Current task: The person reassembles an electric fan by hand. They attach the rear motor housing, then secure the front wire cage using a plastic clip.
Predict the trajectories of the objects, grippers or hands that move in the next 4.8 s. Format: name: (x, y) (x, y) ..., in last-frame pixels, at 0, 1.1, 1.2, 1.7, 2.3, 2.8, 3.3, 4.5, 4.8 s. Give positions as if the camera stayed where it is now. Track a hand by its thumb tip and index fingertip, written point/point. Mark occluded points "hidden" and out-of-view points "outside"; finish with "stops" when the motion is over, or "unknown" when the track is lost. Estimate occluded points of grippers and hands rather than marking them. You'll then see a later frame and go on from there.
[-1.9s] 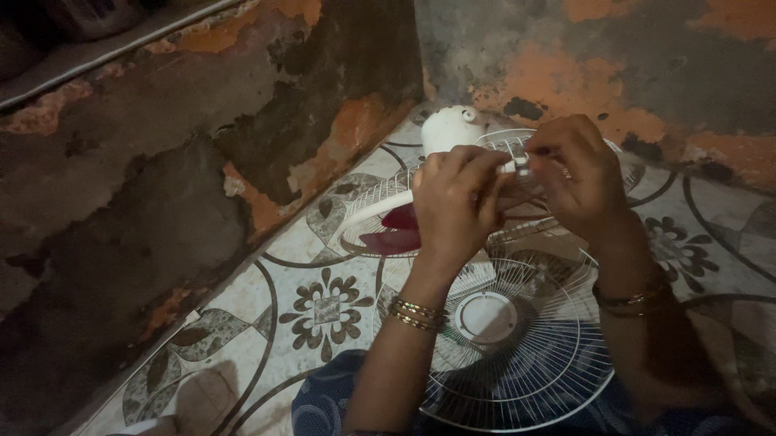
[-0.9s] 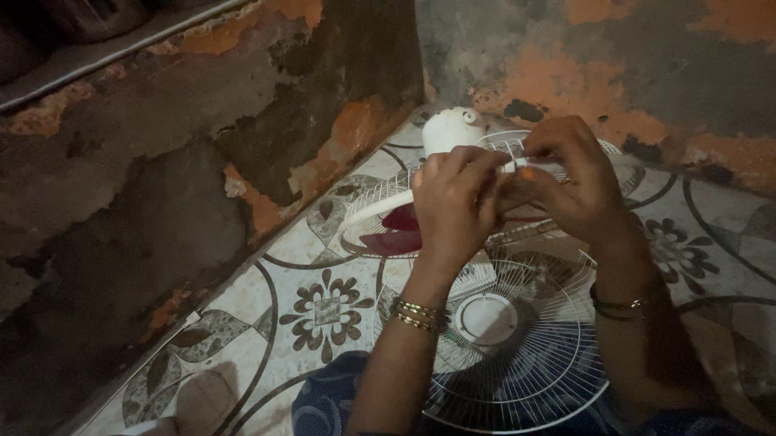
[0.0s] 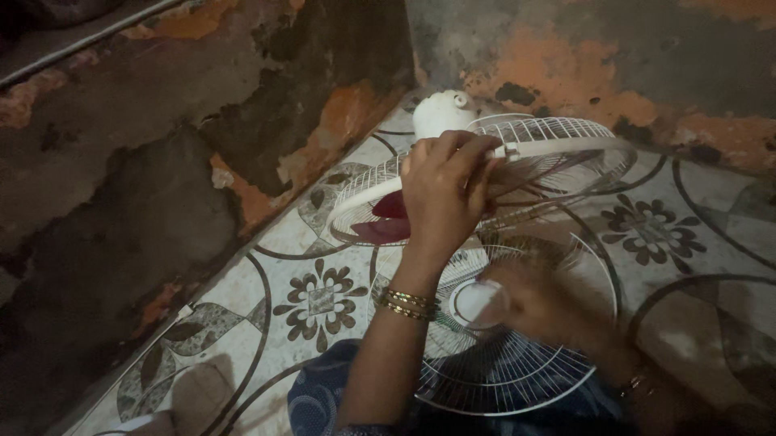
round white wire front grille: (483, 305) (485, 300) (484, 300) (489, 324) (489, 307) stops
orange-handled screwdriver: hidden hidden hidden hidden hidden hidden (667, 187) (605, 141) (604, 134)
left hand: (493, 160)/(494, 142) (499, 160)/(497, 142) (498, 160)/(497, 141) (492, 164)/(494, 137) (491, 163)/(490, 138) (493, 162)/(490, 139) (493, 165)/(490, 142) (478, 159)/(479, 138) (481, 161)/(480, 141)
right hand: (490, 317)/(486, 283) (570, 339)/(588, 310) (568, 336)/(588, 306) (584, 413)/(587, 382) (644, 281)/(646, 285) (631, 275)/(632, 278) (676, 180)/(672, 172) (538, 136)/(533, 124) (512, 148)/(510, 130)

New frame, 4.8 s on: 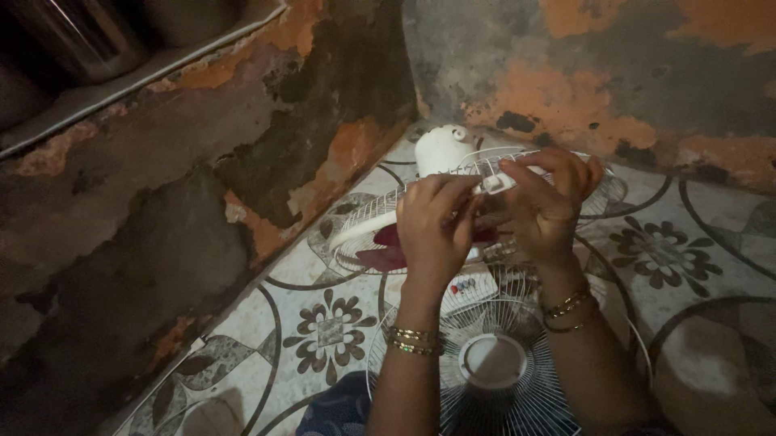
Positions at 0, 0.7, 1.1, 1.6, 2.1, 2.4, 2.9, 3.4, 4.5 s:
left hand: (478, 200)/(476, 182) (476, 203)/(469, 185) (471, 202)/(459, 185) (467, 208)/(459, 185) (467, 204)/(462, 196) (467, 204)/(463, 196) (467, 204)/(466, 198) stops
right hand: (506, 187)/(504, 170) (503, 197)/(508, 177) (500, 198)/(502, 177) (514, 187)/(518, 168) (527, 179)/(525, 155) (518, 201)/(511, 174) (510, 200)/(502, 175) stops

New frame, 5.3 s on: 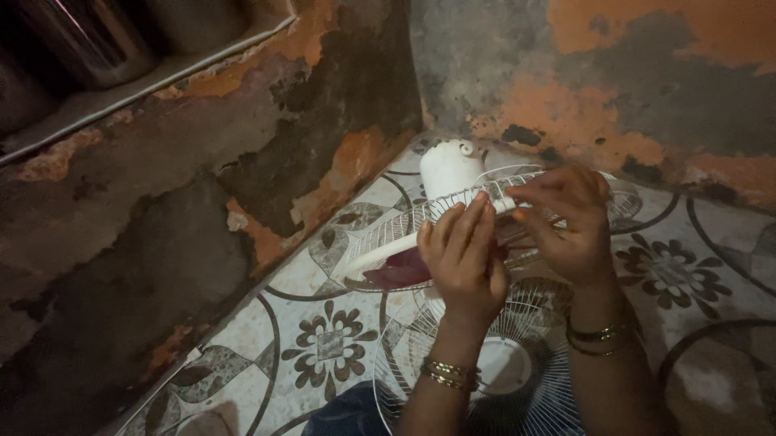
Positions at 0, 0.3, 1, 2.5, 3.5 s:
left hand: (493, 242)/(488, 204) (500, 243)/(488, 203) (493, 215)/(488, 200) (500, 220)/(490, 205) (503, 214)/(494, 196)

